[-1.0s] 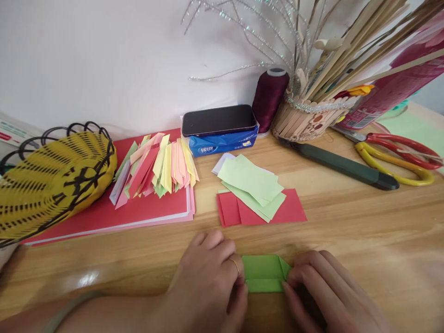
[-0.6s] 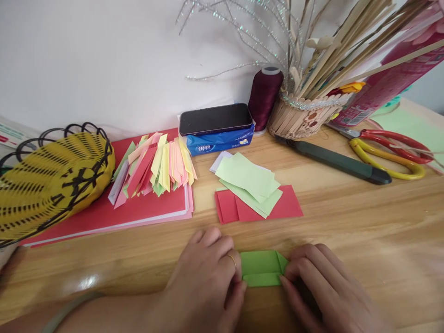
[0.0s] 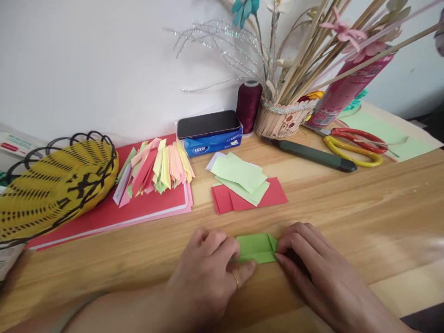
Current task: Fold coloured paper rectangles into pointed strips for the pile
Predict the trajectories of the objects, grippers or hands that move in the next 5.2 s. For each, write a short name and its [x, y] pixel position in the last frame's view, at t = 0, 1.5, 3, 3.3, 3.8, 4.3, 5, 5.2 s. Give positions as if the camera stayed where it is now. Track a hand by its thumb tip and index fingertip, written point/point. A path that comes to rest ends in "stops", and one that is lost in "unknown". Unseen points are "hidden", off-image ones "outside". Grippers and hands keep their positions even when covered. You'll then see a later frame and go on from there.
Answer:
bright green folded paper: [255, 249] [255, 251] [238, 255] [241, 258] [242, 256] [243, 256] [241, 248] [241, 246]
left hand: [248, 262]/[253, 266] [231, 288]/[242, 267] [241, 248]/[245, 233] [223, 276]/[220, 266] [224, 270]/[227, 262] [228, 266]/[227, 267] [226, 256]/[223, 260] [228, 253]/[225, 257]
right hand: [283, 247]/[283, 260] [302, 295]/[275, 264] [276, 256]/[255, 238] [282, 276]/[263, 257] [277, 268]/[258, 253] [273, 263]/[258, 250] [261, 250]/[263, 258] [258, 245]/[263, 254]

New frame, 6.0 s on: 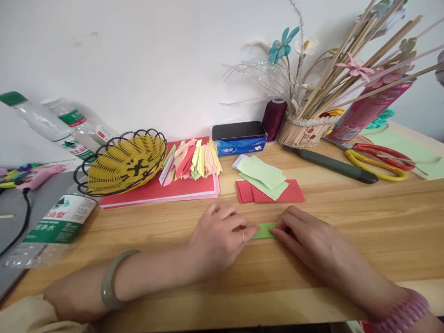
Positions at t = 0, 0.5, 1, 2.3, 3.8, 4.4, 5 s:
bright green folded paper: [262, 230] [260, 231] [261, 233] [272, 230] [263, 233] [267, 231] [268, 230]
left hand: [251, 232]/[259, 229] [245, 247]/[252, 236] [237, 254]/[256, 244] [234, 252]/[250, 242] [252, 248]/[259, 242] [250, 247]/[264, 238] [250, 251]/[263, 240]
right hand: [276, 226]/[284, 237] [276, 227]/[284, 239] [275, 229]/[283, 241] [260, 276]/[250, 241] [282, 229]/[276, 231] [281, 228]/[279, 236] [294, 268]/[270, 242]

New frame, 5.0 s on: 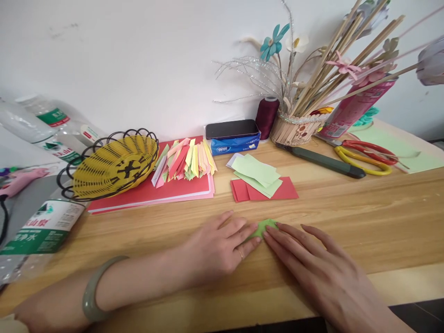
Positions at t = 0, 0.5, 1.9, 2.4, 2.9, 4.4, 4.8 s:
bright green folded paper: [263, 228] [257, 232] [253, 228] [253, 228] [259, 227] hidden [253, 228]
left hand: [246, 249]/[258, 237] [240, 254]/[247, 245] [244, 230]/[242, 235] [239, 226]/[241, 221] [245, 230]/[257, 223] [242, 233]/[241, 229] [239, 225]/[241, 229]
right hand: [289, 264]/[265, 239] [291, 267]/[264, 237] [268, 223]/[269, 233] [268, 216]/[268, 224] [280, 244]/[261, 219] [267, 238]/[255, 234] [269, 231]/[256, 238]

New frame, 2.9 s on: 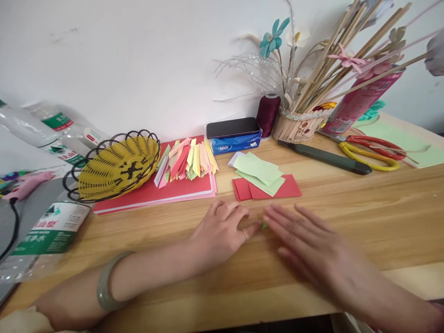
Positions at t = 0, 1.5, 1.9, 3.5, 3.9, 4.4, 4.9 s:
bright green folded paper: [262, 226] hidden [256, 226] [211, 157] stops
pale green paper rectangle: [258, 167] [258, 167] [258, 167] [251, 220] [262, 236] [263, 233] [264, 232]
left hand: [248, 229]/[260, 222] [244, 232]/[243, 228] [241, 224]/[244, 228] [271, 302]/[266, 280] [240, 243]/[235, 252] [244, 242]/[245, 245] [241, 235]/[241, 242]
right hand: [283, 243]/[264, 218] [270, 237]/[257, 233] [271, 230]/[259, 236] [286, 218]/[264, 208] [290, 240]/[277, 237] [288, 236]/[287, 244] [280, 228]/[296, 239]

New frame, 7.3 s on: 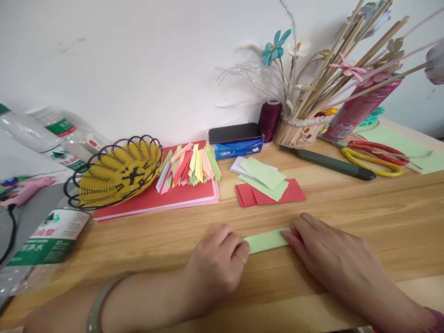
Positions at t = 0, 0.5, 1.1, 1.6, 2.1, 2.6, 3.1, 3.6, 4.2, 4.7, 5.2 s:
pale green paper rectangle: [266, 240] [265, 241] [265, 241] [263, 236] [261, 238] [259, 235] [257, 239] [265, 236] stops
left hand: [242, 245]/[245, 250] [243, 250]/[244, 256] [240, 266]/[241, 259] [239, 269]/[237, 263] [242, 273]/[241, 255] [250, 277]/[259, 252] [242, 284]/[246, 257] [255, 258]/[267, 242] [238, 271]/[239, 258] [238, 275]/[242, 253] [238, 275]/[242, 254]
right hand: [291, 230]/[299, 240] [290, 232]/[296, 238] [290, 232]/[299, 242] [295, 226]/[308, 239] [271, 291]/[253, 248] [271, 291]/[253, 247] [291, 278]/[274, 239] [294, 277]/[280, 238] [286, 289]/[278, 238] [267, 308]/[246, 260] [296, 287]/[273, 250]

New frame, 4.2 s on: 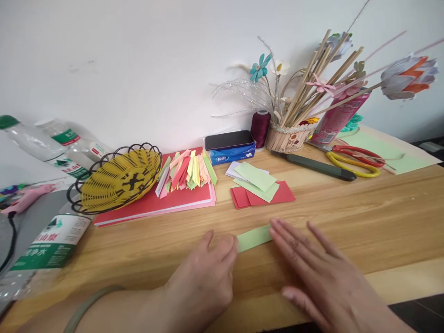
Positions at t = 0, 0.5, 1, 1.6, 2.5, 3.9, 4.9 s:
pale green paper rectangle: [254, 238] [257, 235] [255, 236] [256, 236] [245, 236] [243, 216] [253, 228]
left hand: [233, 268]/[235, 256] [234, 272]/[237, 251] [234, 272]/[237, 252] [242, 251]/[243, 241] [240, 231]/[238, 235] [258, 236]/[257, 239] [240, 226]/[246, 216]
right hand: [277, 282]/[268, 234] [261, 301]/[241, 257] [286, 279]/[264, 246] [283, 246]/[267, 236] [254, 226]/[260, 244] [256, 233]/[252, 246] [272, 235]/[262, 231]

